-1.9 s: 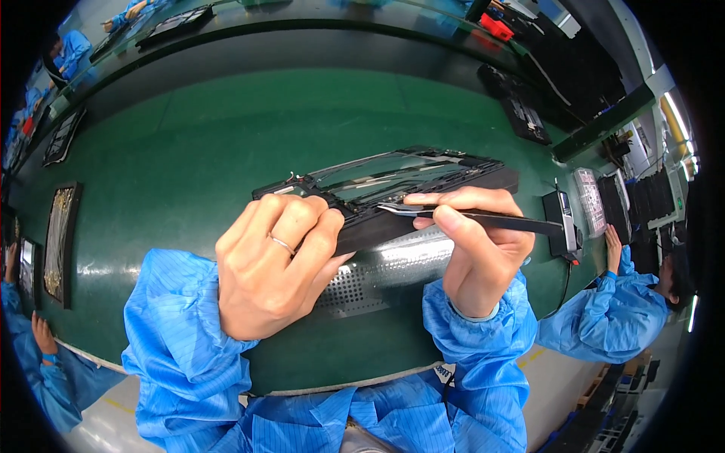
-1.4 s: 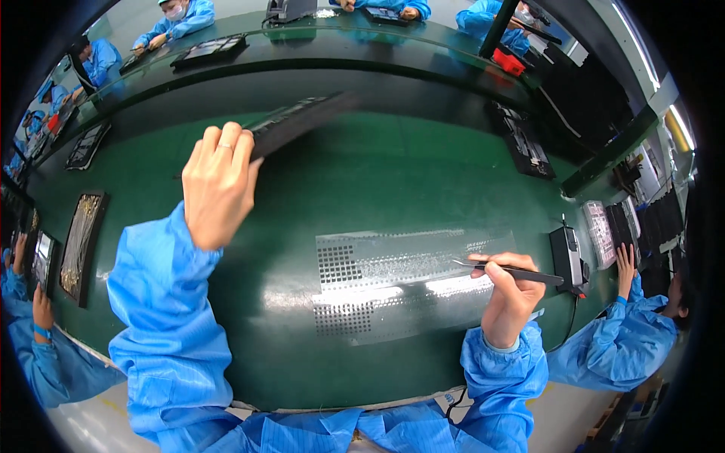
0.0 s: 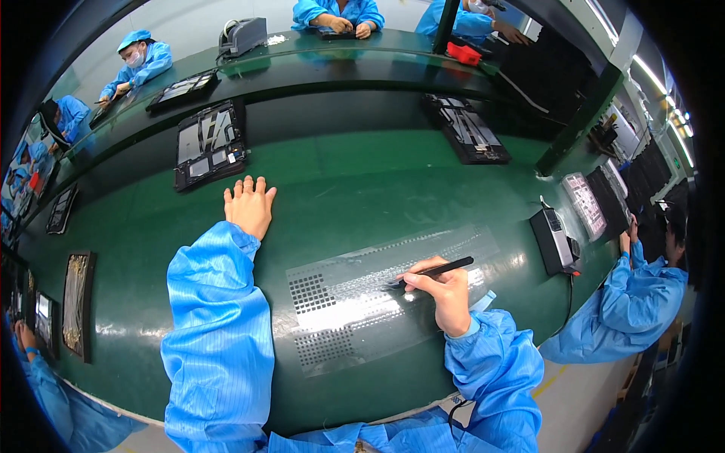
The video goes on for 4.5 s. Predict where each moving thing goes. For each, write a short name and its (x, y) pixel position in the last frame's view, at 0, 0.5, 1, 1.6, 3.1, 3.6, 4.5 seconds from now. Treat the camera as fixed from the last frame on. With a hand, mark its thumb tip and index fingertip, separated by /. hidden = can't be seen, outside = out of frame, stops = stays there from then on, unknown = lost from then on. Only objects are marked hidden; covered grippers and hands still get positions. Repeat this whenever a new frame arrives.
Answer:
black tweezers: (434, 271) (437, 270) (440, 267) (442, 267) (468, 281) (472, 263) (445, 260)
left hand: (270, 193)/(259, 177) (272, 194)/(287, 158) (274, 193)/(281, 160) (284, 189)/(284, 192) (347, 254)/(342, 267) (361, 250)/(367, 257) (370, 295)/(390, 279)
right hand: (410, 276)/(409, 273) (413, 276)/(412, 272) (416, 274)/(414, 271) (419, 274)/(418, 270) (452, 285)/(452, 274) (451, 274)/(449, 264) (427, 266)/(423, 260)

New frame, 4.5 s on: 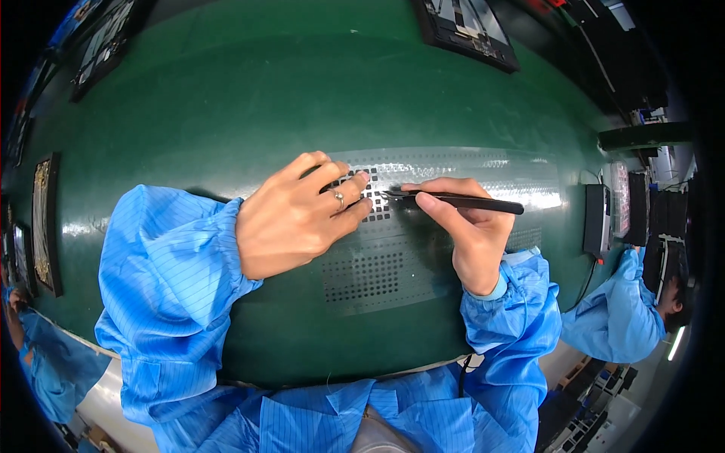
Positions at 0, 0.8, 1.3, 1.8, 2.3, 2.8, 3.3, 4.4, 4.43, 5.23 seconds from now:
black tweezers: (455, 199) (451, 197) (553, 82) (473, 27) (567, 101) (628, 267) (604, 275) (598, 280) (598, 280) (631, 212)
open tablet chassis in black tray: (464, 25) (464, 25) (464, 25) outside (452, 23) (568, 151) (581, 170) (581, 160) (584, 162) (536, 152)
left hand: (331, 219)/(365, 201) (329, 219)/(363, 203) (321, 141)/(348, 118) (367, 59)/(351, 10) (389, 98)/(412, 48) (392, 222)/(434, 169) (397, 227)/(440, 176) (399, 227)/(449, 197) (401, 228)/(455, 206) (379, 163)/(404, 75)
right hand: (426, 199)/(423, 188) (428, 197)/(424, 186) (553, 78)/(544, 68) (466, 18)/(460, 15) (588, 110)/(577, 95) (622, 267)/(627, 247) (576, 272)/(593, 251) (562, 271)/(582, 254) (562, 271)/(582, 254) (617, 158)/(637, 150)

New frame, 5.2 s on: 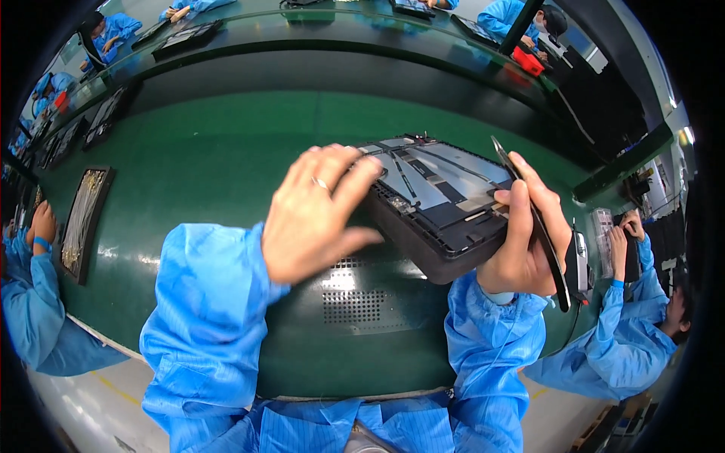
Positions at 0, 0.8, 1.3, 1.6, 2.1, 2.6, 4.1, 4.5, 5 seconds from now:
black tweezers: (537, 221) (502, 154) (454, 291) (436, 293) (436, 291) (440, 283) (480, 237) (478, 231) (477, 229)
open tablet chassis in black tray: (436, 198) (395, 184) (376, 224) (378, 228) (378, 226) (383, 226) (398, 217) (389, 216) (398, 211)
left hand: (360, 226)/(370, 165) (308, 202)/(309, 169) (340, 274)/(340, 267) (345, 280)/(345, 272) (345, 278)/(343, 273) (346, 278)/(346, 273) (346, 266)/(353, 225) stops
right hand: (517, 187)/(528, 174) (506, 145)/(503, 139) (440, 292)/(438, 280) (416, 297)/(414, 287) (416, 294)/(413, 288) (426, 287)/(424, 282) (466, 239)/(466, 228) (467, 228)/(466, 214) (462, 227)/(459, 219)

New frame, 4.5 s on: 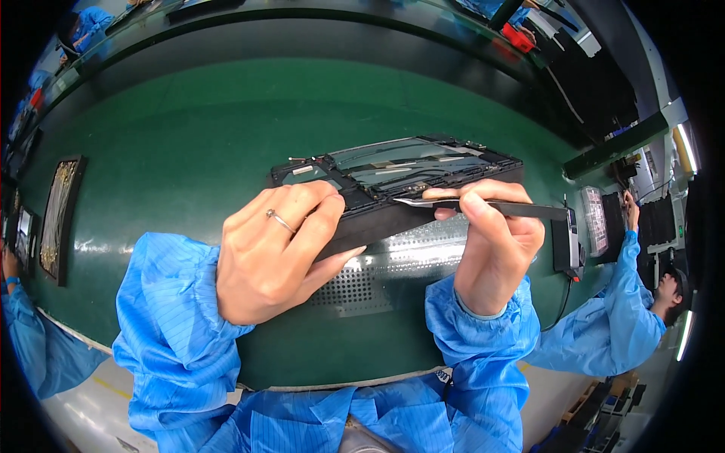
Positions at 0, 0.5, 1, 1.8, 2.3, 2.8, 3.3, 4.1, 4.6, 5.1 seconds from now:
black tweezers: (484, 206) (482, 204) (479, 205) (523, 228) (505, 223) (479, 223) (473, 218) (472, 219) (462, 233) (468, 233)
open tablet chassis in black tray: (397, 185) (403, 179) (401, 180) (373, 65) (314, 25) (307, 38) stops
left hand: (334, 248)/(339, 200) (332, 245)/(337, 196) (330, 246)/(334, 198) (237, 132)/(246, 94) (303, 71)/(305, 60) (331, 128)/(322, 122) (341, 142)/(334, 135) (344, 142)/(338, 135) unknown
right hand: (471, 201)/(470, 186) (465, 200)/(462, 192) (460, 203)/(457, 194) (510, 219)/(507, 215) (486, 215)/(483, 213) (463, 219)/(460, 217) (460, 216)/(457, 215) (456, 217)/(454, 215) (440, 232)/(442, 226) (444, 233)/(450, 223)

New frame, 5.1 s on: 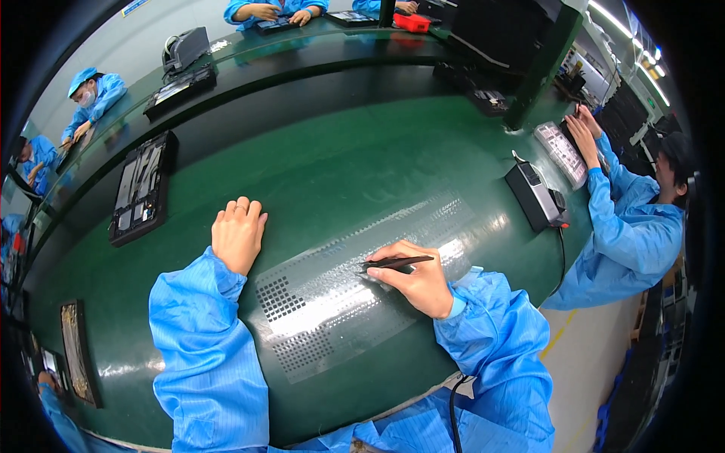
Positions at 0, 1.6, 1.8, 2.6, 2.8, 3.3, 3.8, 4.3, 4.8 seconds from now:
black tweezers: (399, 262) (387, 264) (386, 264) (387, 265) (386, 267) (389, 267) (392, 263) (390, 271) (376, 273)
right hand: (372, 273)/(374, 261) (363, 277)/(361, 268) (362, 276)/(361, 269) (363, 276)/(361, 270) (361, 279)/(359, 270) (364, 281)/(362, 269) (367, 276)/(364, 267) (365, 282)/(362, 268) (354, 284)/(351, 272)

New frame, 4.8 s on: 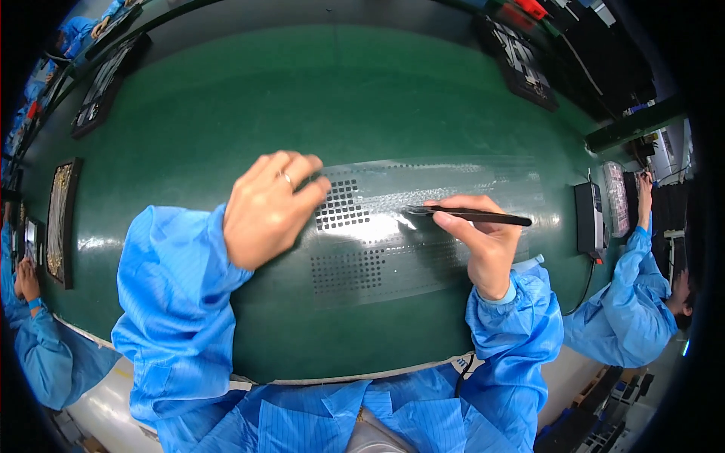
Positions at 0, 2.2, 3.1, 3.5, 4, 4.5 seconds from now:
black tweezers: (470, 215) (430, 206) (498, 173) (558, 81) (497, 63) (552, 113)
open tablet chassis in black tray: (517, 61) (517, 61) (517, 61) (517, 61) (432, 37) (418, 75)
right hand: (441, 216)/(442, 203) (400, 210)/(399, 201) (483, 175)/(483, 165) (547, 73)/(542, 68) (491, 57)/(486, 53) (552, 113)/(546, 104)

